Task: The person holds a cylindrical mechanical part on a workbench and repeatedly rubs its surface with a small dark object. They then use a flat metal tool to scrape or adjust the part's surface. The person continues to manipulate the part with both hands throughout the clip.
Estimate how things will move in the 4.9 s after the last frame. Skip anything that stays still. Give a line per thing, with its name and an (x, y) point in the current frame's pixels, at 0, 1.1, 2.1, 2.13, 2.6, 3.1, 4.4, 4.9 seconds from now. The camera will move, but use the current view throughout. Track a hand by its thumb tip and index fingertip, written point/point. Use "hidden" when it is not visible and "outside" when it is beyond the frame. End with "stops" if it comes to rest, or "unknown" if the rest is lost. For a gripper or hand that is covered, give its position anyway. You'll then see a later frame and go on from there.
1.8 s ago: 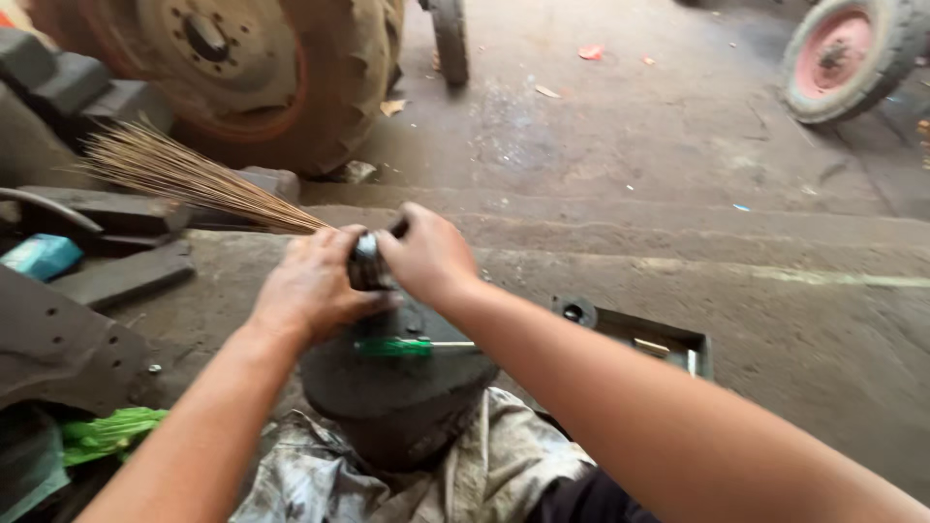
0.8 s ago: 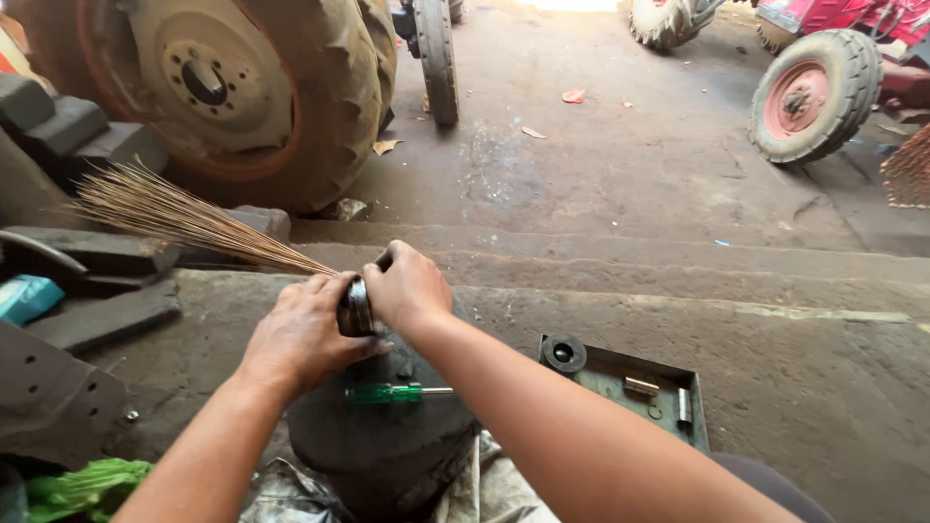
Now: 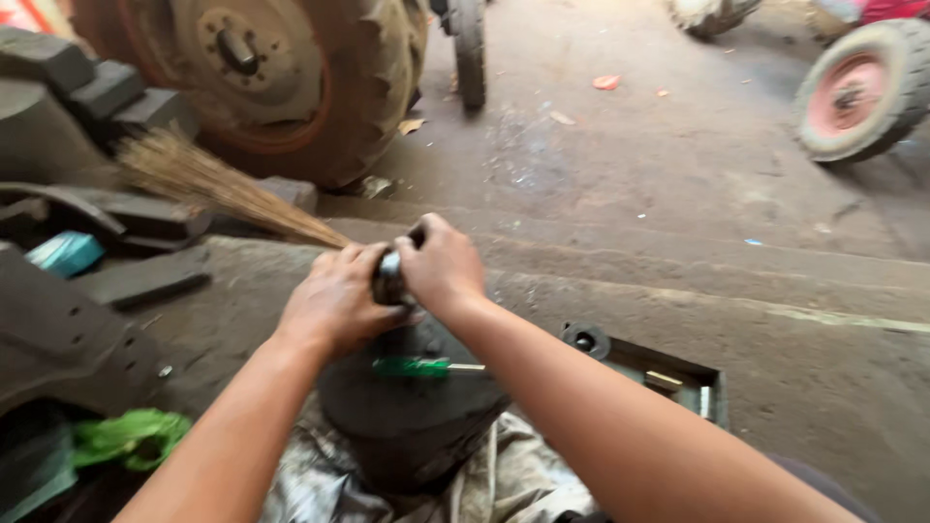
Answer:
grooved metal piston: (387, 279) (415, 253) (402, 288) (396, 286) (370, 289) (346, 269) (334, 254) (345, 258)
small dark abrasive piece: (416, 235) (443, 204) (440, 240) (433, 236) (414, 254) (383, 237) (363, 211) (386, 230)
left hand: (410, 315)/(380, 244) (447, 300)/(407, 221) (429, 329)/(398, 249) (423, 327)/(391, 249) (390, 331)/(356, 257) (370, 310)/(334, 234) (357, 300)/(325, 223) (360, 297)/(335, 221)
right hand: (402, 243)/(419, 243) (429, 220)/(443, 220) (420, 254)/(432, 261) (416, 254)/(429, 261) (393, 255)/(403, 263) (361, 241)/(377, 246) (350, 222)/(367, 220) (359, 214)/(374, 217)

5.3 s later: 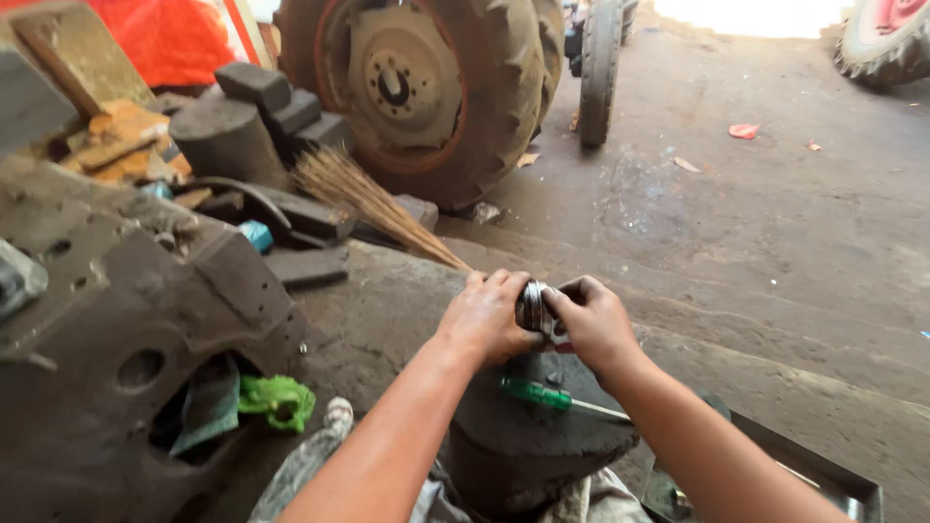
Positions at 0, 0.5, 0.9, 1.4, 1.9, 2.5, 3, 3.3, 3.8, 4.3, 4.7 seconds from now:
grooved metal piston: (532, 308) (520, 309) (513, 303) (521, 301) (530, 295) (531, 298) (521, 290) (521, 294) (524, 276) (542, 281) (550, 282)
small dark abrasive piece: (568, 295) (552, 273) (544, 263) (560, 283) (558, 265) (567, 266) (550, 258) (551, 259) (549, 239) (580, 293) (589, 275)
left hand: (541, 345)/(524, 275) (527, 354)/(515, 277) (524, 348)/(507, 274) (532, 331)/(514, 261) (543, 341)/(514, 273) (537, 339)/(515, 260) (536, 328)/(509, 260) (529, 336)/(505, 265) (536, 314)/(512, 252) (556, 308)/(530, 257) (563, 309)/(536, 255)
right hand: (549, 282)/(551, 292) (533, 283)/(534, 291) (525, 281)/(538, 288) (533, 262)/(549, 266) (544, 265)/(542, 271) (542, 266)/(548, 278) (533, 263)/(544, 271) (528, 256)/(538, 267) (527, 251)/(541, 258) (560, 273)/(566, 279) (565, 256)/(570, 264)

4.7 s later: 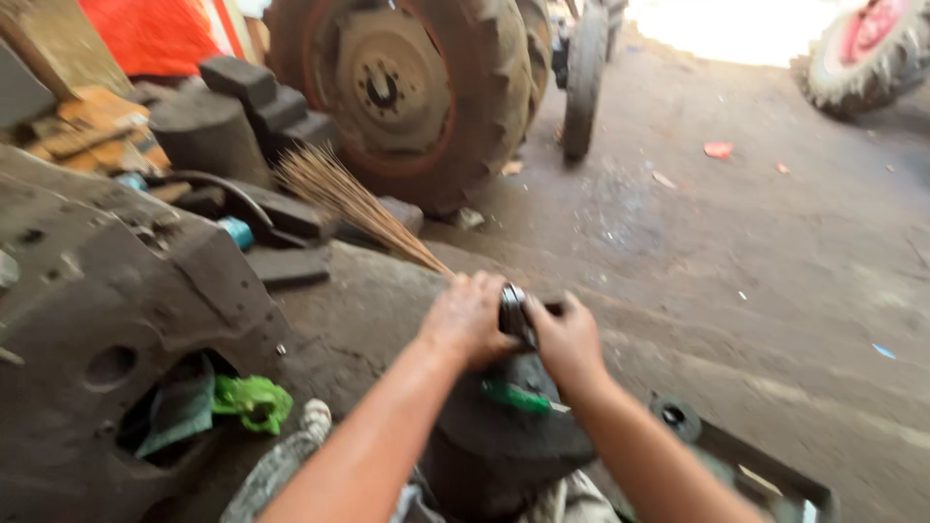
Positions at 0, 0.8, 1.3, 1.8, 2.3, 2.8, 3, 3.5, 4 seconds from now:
grooved metal piston: (513, 315) (522, 307) (524, 306) (532, 304) (537, 306) (533, 307) (534, 309) (530, 308) (518, 307)
small dark abrasive piece: (554, 308) (559, 288) (559, 283) (560, 273) (572, 300) (559, 275) (566, 303) (557, 278) (557, 311)
left hand: (524, 344)/(500, 285) (536, 347)/(513, 278) (543, 344)/(520, 272) (548, 344)/(524, 276) (552, 338)/(528, 276) (546, 346)/(528, 277) (547, 343)/(525, 275) (538, 341)/(528, 279) (535, 342)/(513, 286)
right hand: (530, 288)/(536, 295) (540, 288)/(546, 298) (535, 273)/(537, 285) (538, 284)/(542, 293) (548, 278)/(546, 286) (539, 282)/(541, 292) (543, 278)/(545, 284) (538, 285)/(538, 297) (535, 296)/(535, 303)

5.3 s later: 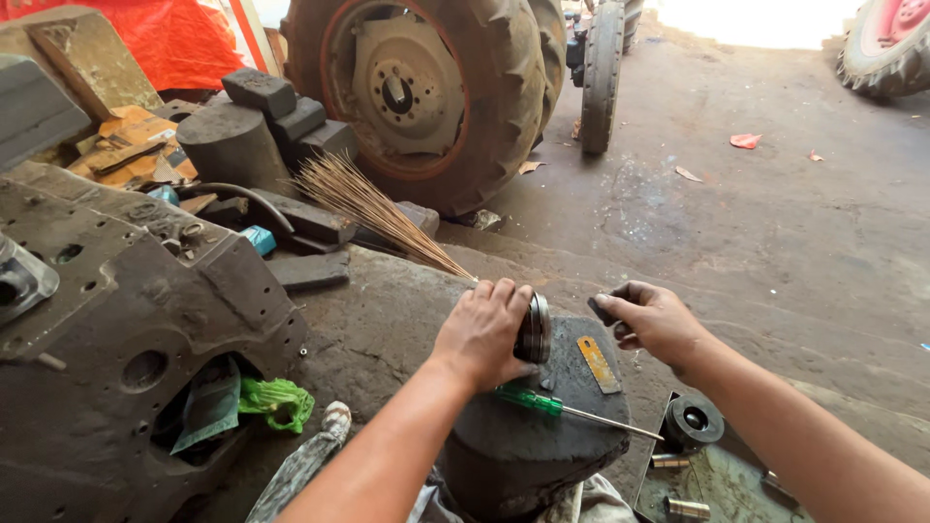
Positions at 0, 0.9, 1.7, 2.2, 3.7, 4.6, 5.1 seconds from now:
small dark abrasive piece: (602, 309) (564, 301) (561, 288) (553, 280) (569, 293) (571, 294) (570, 282)
left hand: (531, 376)/(525, 287) (530, 362)/(519, 282) (526, 367)/(517, 283) (521, 368)/(514, 288) (542, 364)/(526, 287) (546, 355)/(527, 290) (552, 356)/(531, 288)
right hand: (600, 300)/(601, 313) (538, 290)/(546, 304) (539, 285)/(540, 297) (530, 290)/(538, 301) (546, 290)/(560, 297) (551, 291)/(563, 295) (553, 291)/(570, 294)

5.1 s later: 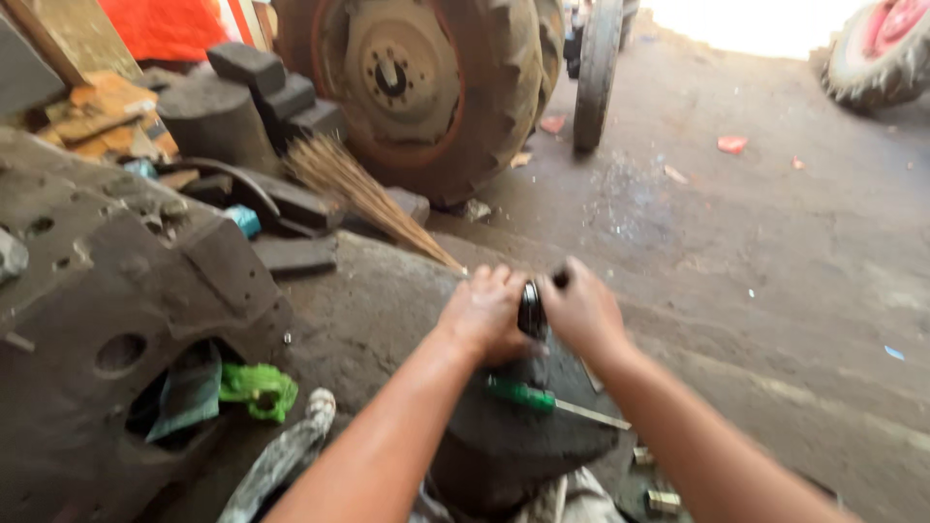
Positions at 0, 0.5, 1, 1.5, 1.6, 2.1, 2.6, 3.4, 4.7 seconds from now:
grooved metal piston: (530, 311) (536, 310) (540, 315) (546, 322) (540, 323) (540, 328) (545, 321) (562, 330) (560, 331)
small dark abrasive piece: (559, 278) (573, 305) (582, 287) (579, 303) (567, 312) (575, 295) (576, 292) (582, 282) (598, 294)
left hand: (540, 350)/(521, 282) (543, 337)/(528, 275) (541, 354)/(541, 273) (558, 366)/(541, 279) (547, 369)/(532, 286) (540, 367)/(536, 281) (545, 350)/(532, 278) (565, 374)/(555, 288) (568, 377)/(552, 286)
right hand: (542, 286)/(559, 289) (553, 292)/(564, 295) (579, 278)/(579, 291) (572, 296)/(571, 310) (566, 302)/(565, 316) (550, 289)/(558, 304) (551, 286)/(554, 302) (564, 291)/(569, 299) (595, 306)/(581, 297)

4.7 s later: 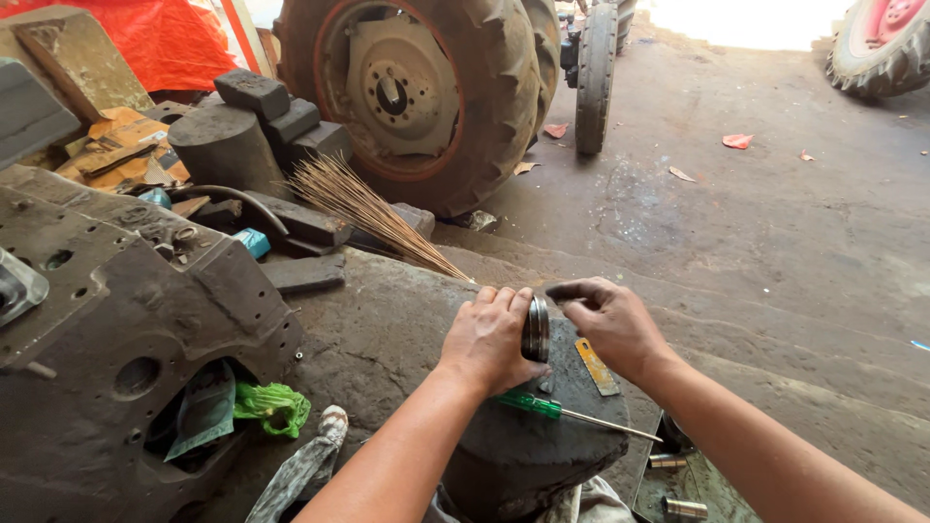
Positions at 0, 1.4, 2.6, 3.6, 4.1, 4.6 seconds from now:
grooved metal piston: (533, 330) (544, 331) (552, 324) stops
small dark abrasive piece: (570, 292) (562, 286) (581, 309) (576, 286) (585, 322) (578, 292)
left hand: (542, 373)/(524, 287) (550, 375)/(533, 295) (563, 369)/(540, 301) (561, 378)/(543, 297) stops
right hand: (566, 304)/(554, 296) (550, 295)/(549, 300) (562, 302)/(570, 304) (556, 302)/(563, 301) (564, 307)/(569, 308) (560, 299)/(565, 304)

